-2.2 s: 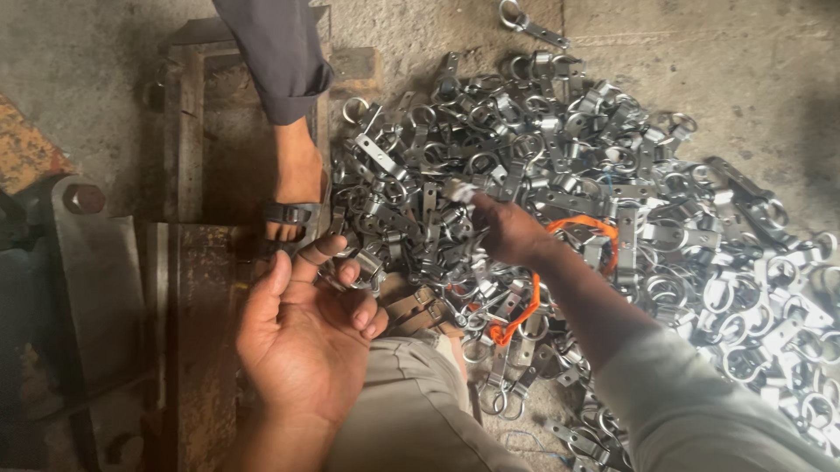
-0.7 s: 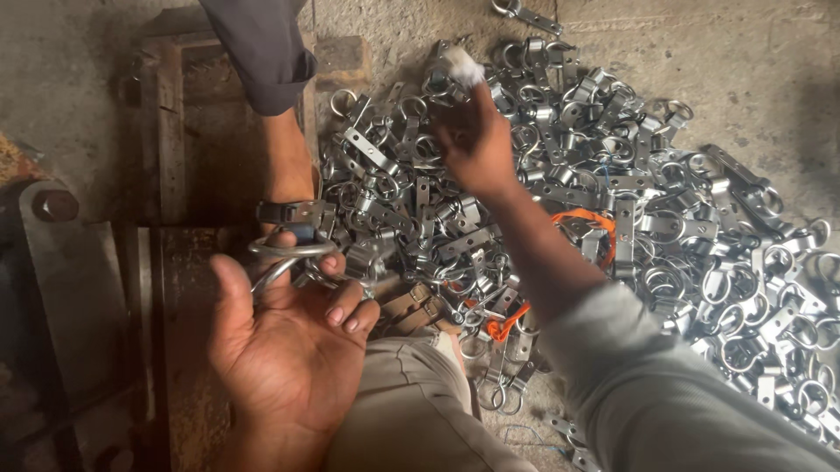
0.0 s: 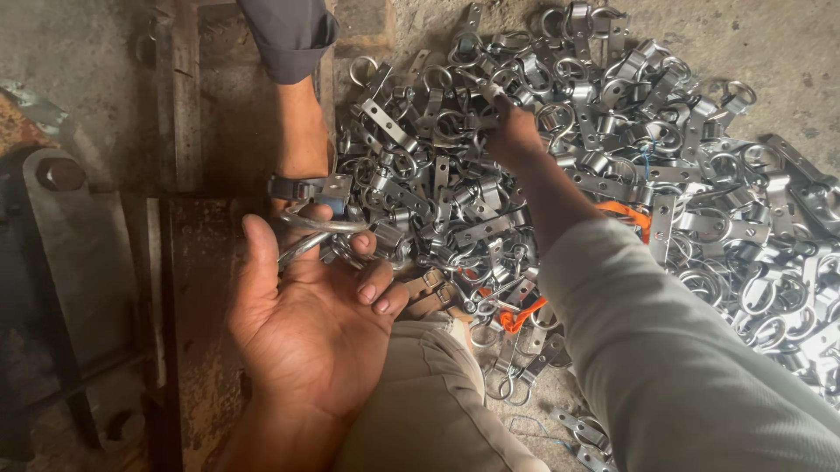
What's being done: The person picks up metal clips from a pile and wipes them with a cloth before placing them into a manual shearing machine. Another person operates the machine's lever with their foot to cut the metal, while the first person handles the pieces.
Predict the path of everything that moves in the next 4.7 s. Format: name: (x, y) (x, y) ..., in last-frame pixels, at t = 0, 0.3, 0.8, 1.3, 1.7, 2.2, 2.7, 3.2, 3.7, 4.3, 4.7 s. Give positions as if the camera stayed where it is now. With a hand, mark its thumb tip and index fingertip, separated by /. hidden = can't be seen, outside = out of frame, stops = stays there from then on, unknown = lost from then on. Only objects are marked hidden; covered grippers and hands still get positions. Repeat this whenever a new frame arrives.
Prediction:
bunch of metal ring clips: (322, 226) (334, 223) (336, 224) (354, 220) (321, 211) (329, 226) (364, 249) (374, 234) (372, 238) (380, 231) (372, 236)
metal ring clip: hidden hidden hidden hidden hidden (452, 268) (418, 293) (425, 285) (424, 291) (432, 282) (424, 283)
left hand: (241, 227)/(321, 217) (250, 216)/(334, 210) (248, 220)/(326, 216) (279, 206)/(341, 197) (257, 238)/(295, 210) (209, 239)/(271, 231) (243, 234)/(299, 223) (250, 223)/(313, 217) (257, 223)/(317, 221) (267, 213)/(326, 215) (264, 215)/(324, 215)
right hand: (489, 131)/(488, 96) (497, 127)/(502, 91) (572, 109)/(568, 66) (567, 113)/(596, 68) (472, 165)/(472, 80) (393, 356)/(364, 307) (685, 125)/(717, 80) (641, 162)/(651, 118) (628, 166)/(652, 117) (605, 129)/(603, 98) (657, 99)/(664, 45)

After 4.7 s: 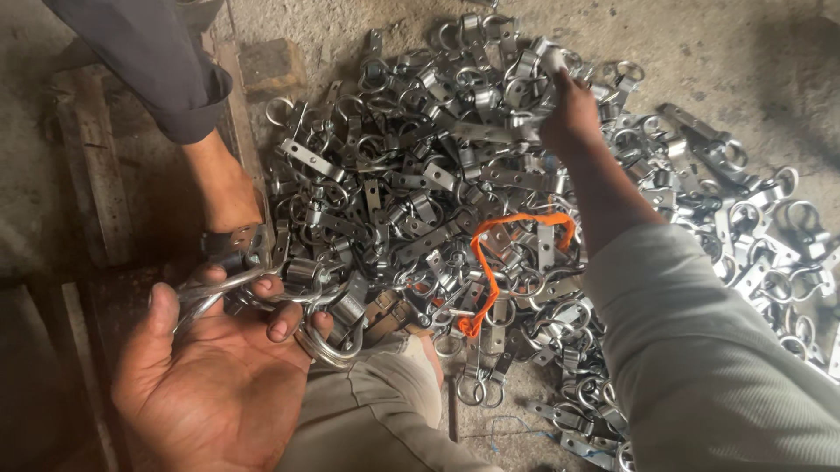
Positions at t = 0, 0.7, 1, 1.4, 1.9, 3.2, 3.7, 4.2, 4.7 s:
bunch of metal ring clips: (276, 291) (283, 280) (262, 306) (131, 463) outside outside outside (306, 465) outside
metal ring clip: (337, 328) (345, 318) (335, 340) outside hidden hidden hidden hidden hidden
metal ring clip: hidden hidden (562, 147) (526, 149) (218, 441) hidden hidden hidden hidden
left hand: (149, 291)/(218, 279) (169, 272)/(233, 268) (158, 305)/(204, 296) outside outside (300, 467)/(315, 465) (320, 460)/(335, 454) (321, 461)/(331, 457) (328, 471)/(331, 462)
right hand: (556, 110)/(551, 63) (549, 159)/(566, 113) (566, 164)/(593, 114) (564, 145)/(603, 28) (225, 425)/(212, 407) outside/(296, 471) outside outside (277, 455)/(288, 389)

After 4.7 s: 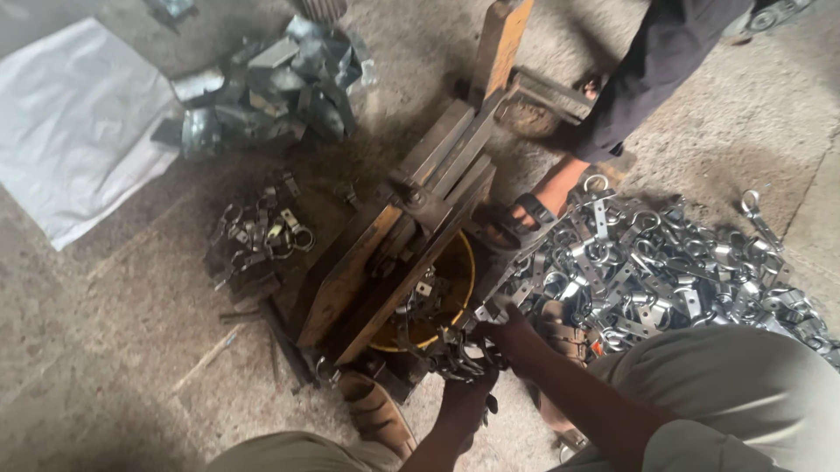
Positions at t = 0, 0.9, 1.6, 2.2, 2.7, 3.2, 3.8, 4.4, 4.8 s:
metal ring clip: (472, 334) (479, 231) (476, 246) (478, 244) (492, 231) (474, 222) (467, 244) (524, 231) (433, 222)
right hand: (475, 330)/(492, 303) (481, 241)/(488, 210) (476, 256)/(480, 223) (488, 254)/(492, 223) (493, 234)/(514, 204) (478, 231)/(495, 197) (464, 253)/(482, 216) (533, 252)/(531, 195) (430, 209)/(463, 145)

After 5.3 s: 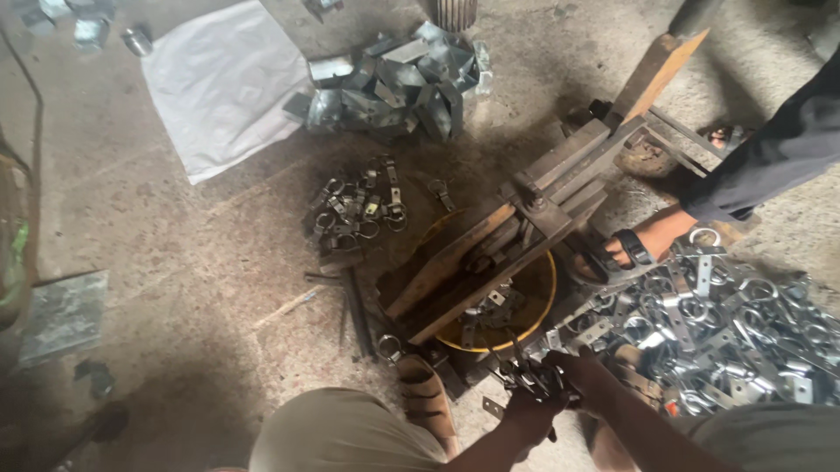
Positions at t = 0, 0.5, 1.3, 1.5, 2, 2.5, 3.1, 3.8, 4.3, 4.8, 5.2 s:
bunch of metal ring clips: (528, 378) (517, 387) (515, 382) (513, 382) (514, 382) (513, 383) (511, 384) (510, 388) stops
metal ring clip: (558, 383) (589, 262) (550, 269) (550, 270) (550, 271) (547, 272) (555, 267) (576, 243) (553, 243) (538, 262) (534, 270)
left hand: (566, 396)/(559, 395) (552, 401)/(557, 407) (545, 396)/(553, 400) (543, 396)/(551, 400) (543, 397)/(551, 403) (542, 396)/(549, 402) (540, 397)/(547, 403) (540, 401)/(544, 407) stops
right hand: (548, 377)/(556, 343) (594, 291)/(627, 262) (561, 290)/(573, 256) (562, 290)/(574, 257) (559, 289)/(573, 255) (556, 292)/(572, 266) (558, 277)/(588, 251) (581, 250)/(619, 234) (559, 247)/(585, 224) (549, 264)/(564, 234) (544, 275)/(555, 244)

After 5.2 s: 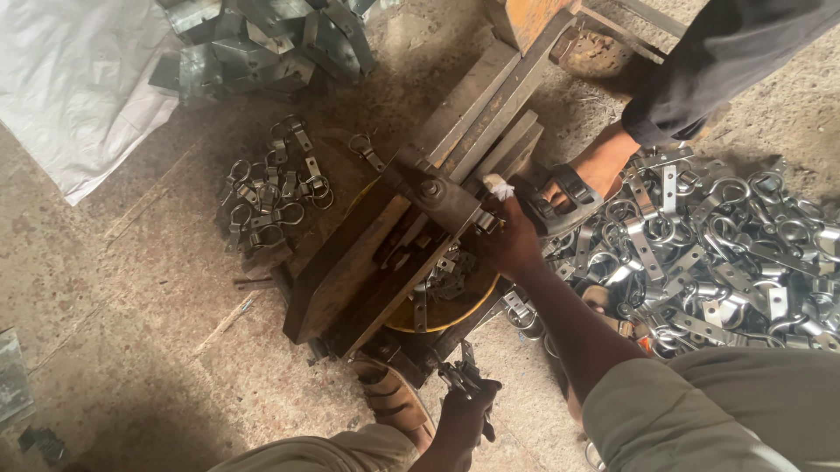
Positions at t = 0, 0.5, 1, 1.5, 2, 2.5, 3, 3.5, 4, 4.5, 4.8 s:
metal ring clip: (484, 220) (482, 223) (509, 217) (411, 194) (312, 170) stops
metal clip with large ring: hidden hidden hidden hidden (502, 359) (528, 219) (513, 223) (508, 239) (501, 246) (496, 243) (530, 199)
left hand: (494, 384)/(499, 390) (490, 385)/(495, 382) (488, 386)/(495, 383) (497, 381)/(506, 372) (511, 400)/(513, 385) (504, 395)/(509, 384) (498, 392)/(501, 395) stops
right hand: (480, 242)/(486, 204) (474, 244)/(483, 208) (497, 238)/(520, 198) (534, 180)/(576, 134) (484, 341)/(502, 322) (524, 227)/(535, 193) (520, 219)/(535, 184) (514, 224)/(514, 197) (502, 228)/(502, 212) (531, 223)/(516, 217) (557, 217)/(565, 201)

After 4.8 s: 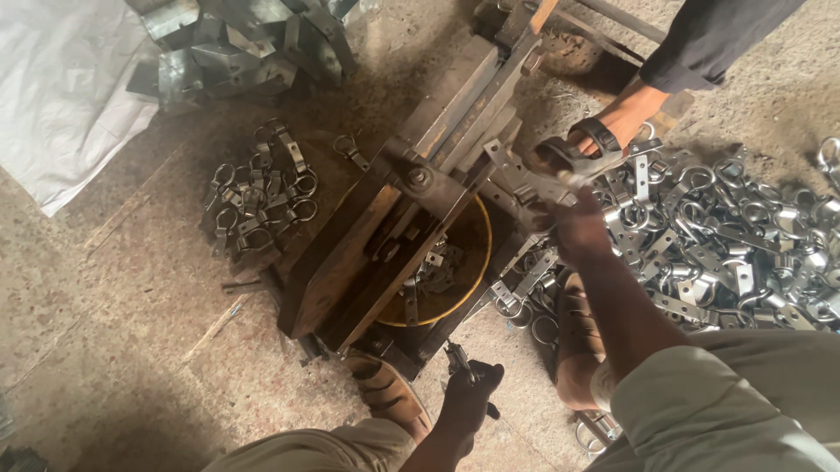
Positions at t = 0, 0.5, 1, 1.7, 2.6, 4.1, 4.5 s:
metal clip with large ring: (520, 184) (519, 172) (485, 201) (478, 218) (249, 210) hidden hidden
metal ring clip: hidden hidden hidden (474, 353) (484, 341) (494, 180) (486, 196)
left hand: (499, 367)/(496, 377) (498, 368)/(494, 375) (502, 365)/(496, 374) (476, 364)/(492, 377) (504, 367)/(513, 374) (518, 386)/(500, 365) (517, 382)/(502, 365)
right hand: (546, 200)/(553, 184) (552, 177)/(568, 155) (510, 191)/(518, 166) (497, 210)/(505, 190) (425, 200)/(433, 99) (495, 208)/(513, 163) (484, 219)/(495, 179)

